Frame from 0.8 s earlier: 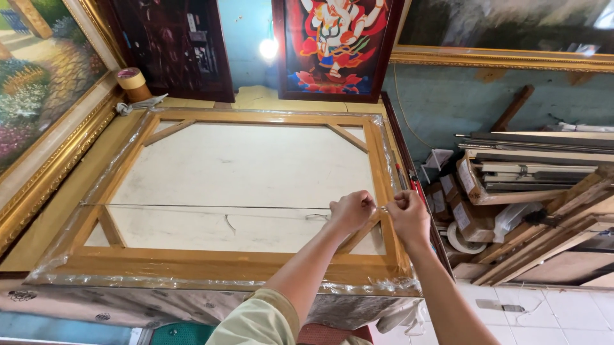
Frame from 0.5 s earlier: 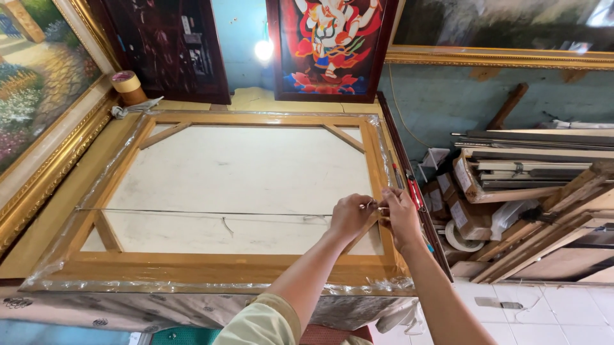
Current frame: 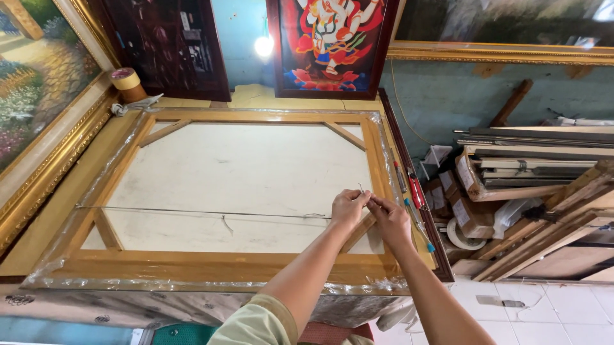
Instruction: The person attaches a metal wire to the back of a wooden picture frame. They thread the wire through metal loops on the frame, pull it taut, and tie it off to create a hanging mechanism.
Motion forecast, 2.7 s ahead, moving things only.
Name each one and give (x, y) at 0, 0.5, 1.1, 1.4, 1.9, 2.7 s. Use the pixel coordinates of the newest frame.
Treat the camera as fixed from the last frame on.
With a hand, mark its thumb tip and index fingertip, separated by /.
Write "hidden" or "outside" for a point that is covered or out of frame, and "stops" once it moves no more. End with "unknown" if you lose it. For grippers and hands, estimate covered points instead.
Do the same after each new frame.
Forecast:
thin metal wire: (232, 214) (244, 221) (248, 218) (244, 218) (238, 194) (246, 207)
red utility knife: (416, 191) (417, 191) (424, 183) (395, 191) (383, 192) (463, 185)
left hand: (370, 193)/(370, 202) (354, 202)/(351, 205) (343, 198)/(340, 201) (345, 193)/(343, 202) (362, 191)/(363, 194) (368, 197)/(366, 205)
right hand: (365, 203)/(368, 199) (421, 194)/(422, 190) (417, 190)/(421, 196) (391, 203)/(387, 190) (382, 200)/(381, 186) (459, 186)/(464, 183)

